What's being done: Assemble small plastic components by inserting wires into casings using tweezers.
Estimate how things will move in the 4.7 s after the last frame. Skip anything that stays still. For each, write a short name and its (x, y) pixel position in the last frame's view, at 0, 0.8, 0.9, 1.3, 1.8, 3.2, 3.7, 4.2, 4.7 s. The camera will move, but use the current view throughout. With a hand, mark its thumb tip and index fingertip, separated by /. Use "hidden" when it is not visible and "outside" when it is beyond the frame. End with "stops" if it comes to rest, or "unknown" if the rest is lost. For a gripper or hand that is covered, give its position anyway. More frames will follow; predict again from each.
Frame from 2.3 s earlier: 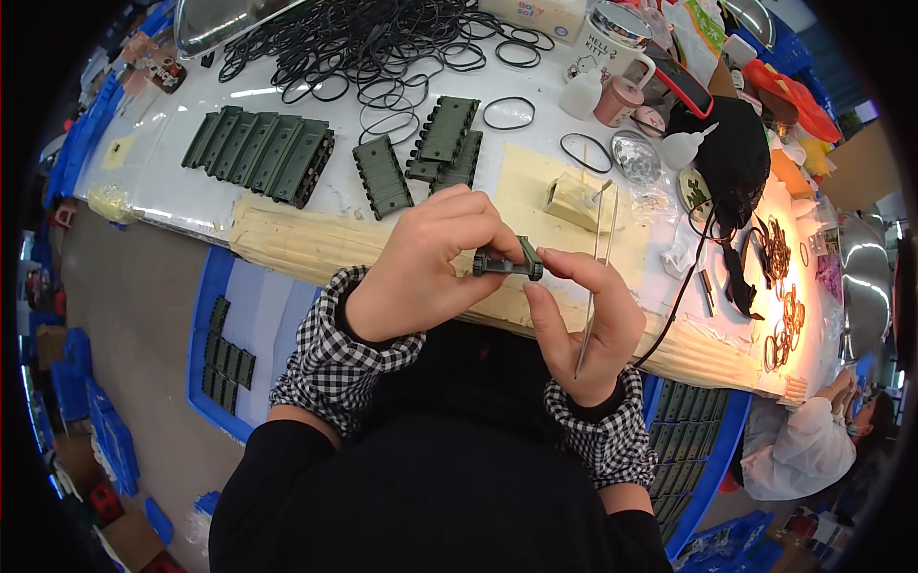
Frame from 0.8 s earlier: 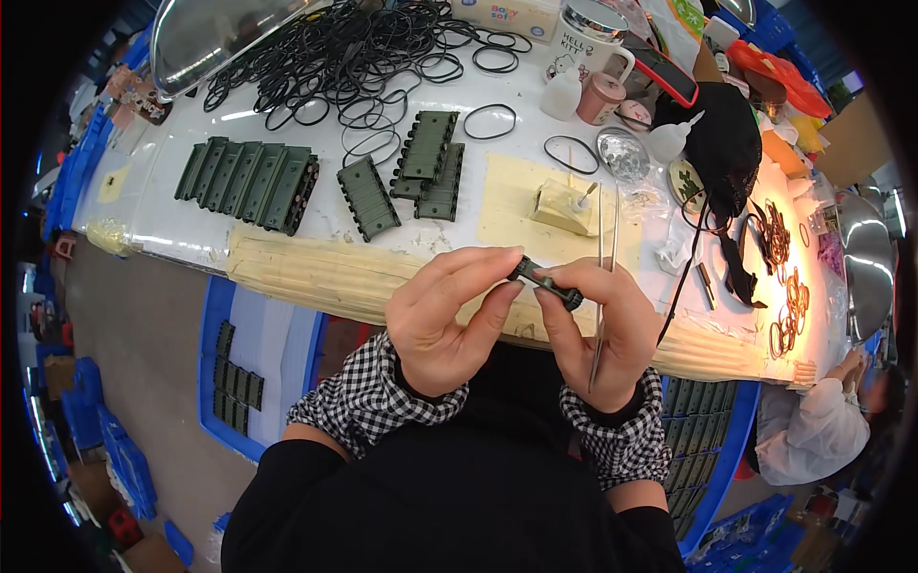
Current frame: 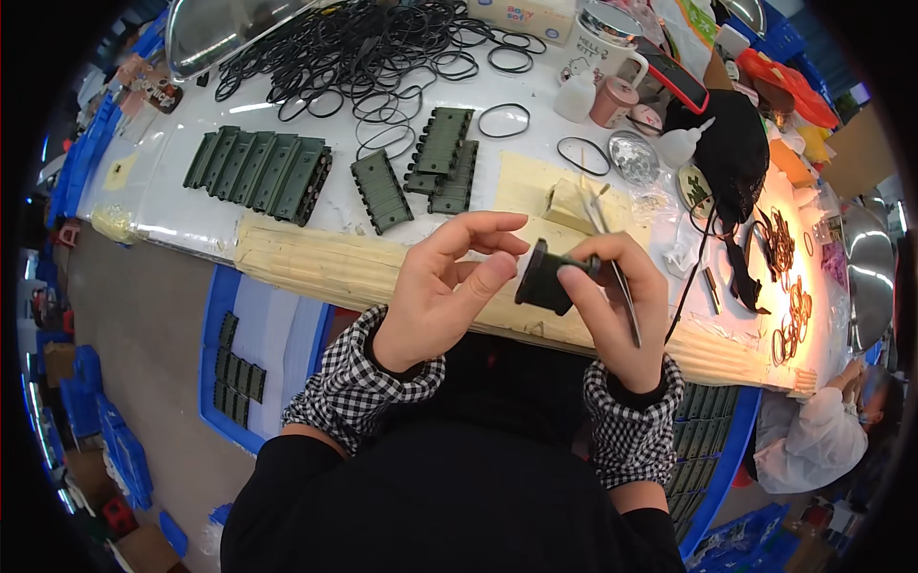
green plastic tank chassis: (554, 279) (212, 148) (212, 145) (222, 148) (195, 152) stops
metal tweezers: (611, 261) (590, 314) (584, 315) (572, 313) (560, 315) (548, 310) stops
left hand: (508, 256)/(518, 221) (236, 152)/(214, 140) (228, 149)/(206, 137) (235, 155)/(221, 140) (205, 146)/(194, 139) (236, 156)/(232, 151) (234, 171)/(230, 155) (237, 168)/(230, 159) (225, 165)/(225, 154)
right hand: (563, 275)/(575, 265) (530, 346)/(546, 329) (531, 343)/(544, 329) (529, 333)/(537, 320) (521, 333)/(528, 321) (513, 330)/(515, 316) stops

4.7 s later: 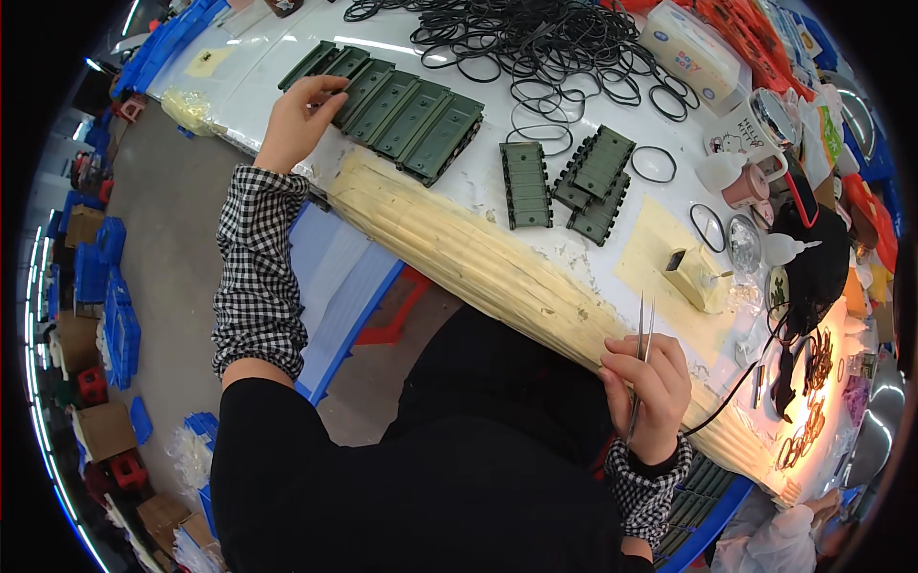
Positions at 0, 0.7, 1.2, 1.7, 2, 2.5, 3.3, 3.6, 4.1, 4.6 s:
green plastic tank chassis: (306, 63) (317, 63) (325, 58) (308, 74) stops
metal tweezers: (643, 362) (642, 365) (637, 362) (651, 361) (645, 359) (626, 371) (695, 411) (766, 486) hidden hidden
green plastic tank chassis: hidden hidden hidden hidden (285, 314) (288, 313) (275, 267) (465, 252) (635, 367) (685, 374)
left hand: (338, 90)/(340, 78) (322, 69)/(311, 63) (332, 60)/(314, 60) (253, 72)/(245, 69) (287, 308)/(263, 289) (303, 324)/(285, 307) (255, 263)/(268, 240) (440, 248)/(499, 170) (646, 391)/(662, 313) (709, 359)/(711, 343)
right hand: (602, 369)/(615, 358) (604, 368)/(616, 359) (601, 366)/(613, 357) (610, 366)/(623, 359) (601, 369)/(612, 359) (589, 377)/(598, 369) (698, 459)/(673, 379) (792, 491)/(770, 454) (805, 432)/(806, 435) (792, 418)/(796, 414)

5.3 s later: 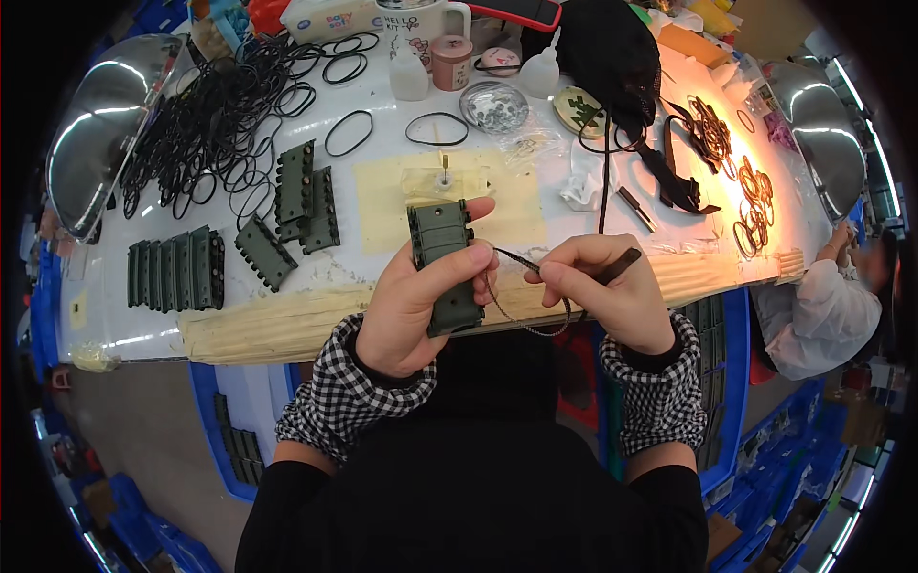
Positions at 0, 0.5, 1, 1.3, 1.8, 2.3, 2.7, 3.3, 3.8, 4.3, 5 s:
metal tweezers: (602, 275) (606, 260) (613, 265) (614, 275) (605, 270) (573, 301) (613, 311) (586, 283) (571, 297) (565, 296) (563, 287)
green plastic tank chassis: (446, 268) (447, 269) (460, 277) (459, 277) (452, 283) (496, 346) (483, 299) (491, 297) (475, 294) (471, 295) (462, 300)
black rubber track loop: (529, 291) (531, 287) (540, 279) (536, 283) (530, 293) (536, 332) (550, 314) (512, 304) (511, 297) (505, 293) (498, 308)
left hand: (478, 251)/(488, 209) (479, 252)/(490, 213) (507, 294)/(509, 230) (505, 292)/(506, 232) (482, 272)/(503, 231) (516, 352)/(533, 321) (486, 324)/(490, 252) (489, 283)/(510, 262) (490, 312)/(491, 278) (492, 310)/(484, 276) (462, 284)/(481, 260)
right hand: (543, 271)/(533, 276) (550, 259)/(531, 275) (554, 249)/(542, 235) (550, 261)/(542, 241) (546, 263)/(551, 265) (520, 301)/(528, 290) (550, 283)/(562, 273) (520, 263)/(526, 265) (515, 275)/(515, 266) (509, 275)/(510, 268) (502, 271)/(504, 280)

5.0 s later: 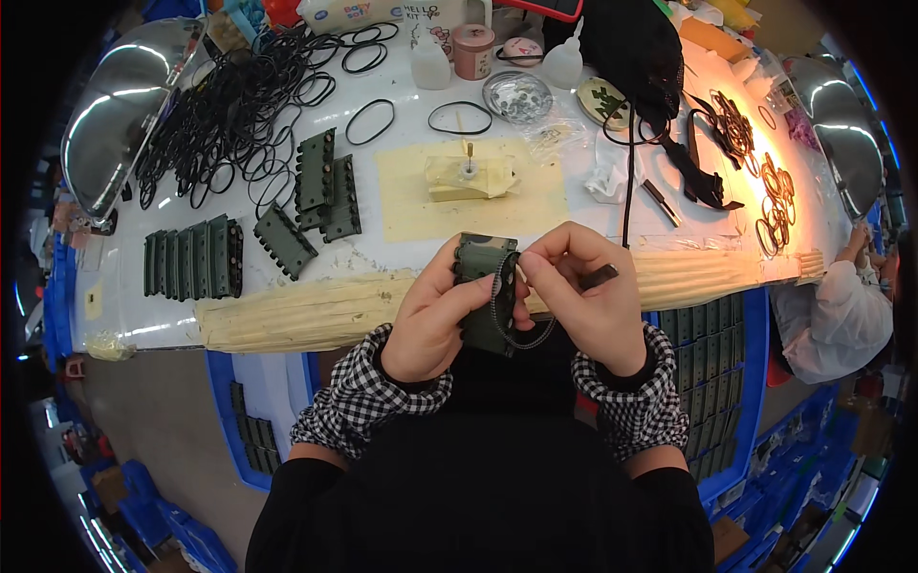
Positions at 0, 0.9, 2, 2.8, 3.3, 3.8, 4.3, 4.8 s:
metal tweezers: (588, 279) (569, 295) (579, 304) (556, 337) (550, 327) (504, 362) (471, 385) (512, 411)
green plastic tank chassis: (486, 291) (474, 284) (475, 293) (456, 282) (461, 274) (440, 279) (434, 285) (439, 296)
black rubber track loop: (522, 299) (481, 275) (472, 282) (478, 284) (490, 268) (469, 277) (452, 287) (443, 298)
left hand: (486, 275)/(506, 251) (461, 249)/(483, 240) (460, 262)/(484, 241) (470, 268)/(480, 252) (477, 276)/(483, 246) (451, 271)/(475, 265) (432, 279)/(463, 280) (392, 251)/(430, 247)
right hand: (527, 262)/(529, 271) (512, 275)/(503, 246) (514, 279)/(496, 244) (517, 287)/(501, 250) (489, 302)/(503, 310) (466, 310)/(488, 320) (449, 323)/(478, 332) (458, 378)/(479, 358)

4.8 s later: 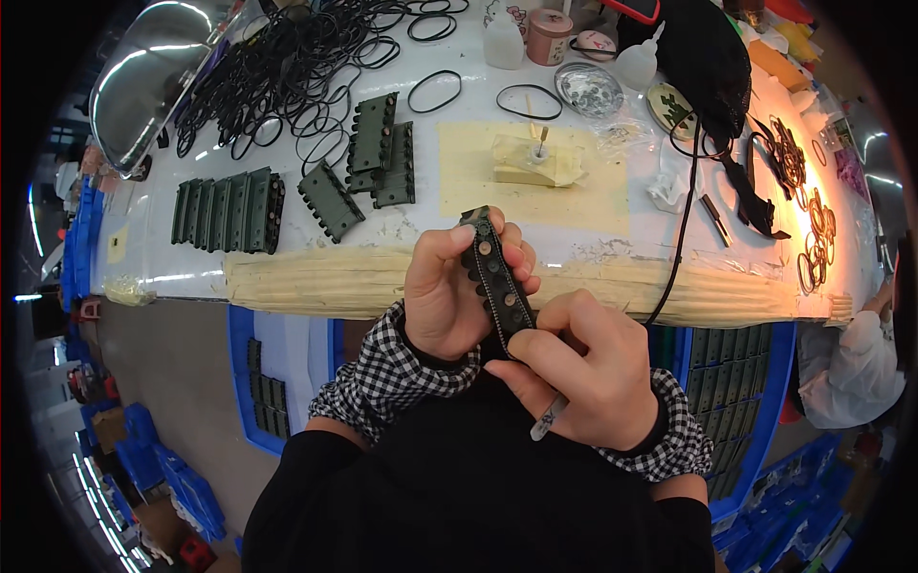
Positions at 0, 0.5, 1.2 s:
metal tweezers: (554, 410) (587, 376) (578, 375)
green plastic tank chassis: (495, 279) (486, 262) (479, 252)
black rubber track loop: (501, 282) (494, 262) (490, 251)
left hand: (452, 224)/(493, 226) (449, 212)/(484, 213) (427, 197)/(468, 185)
right hand: (503, 367)/(529, 349) (529, 338)/(531, 322) (535, 326)/(538, 311)

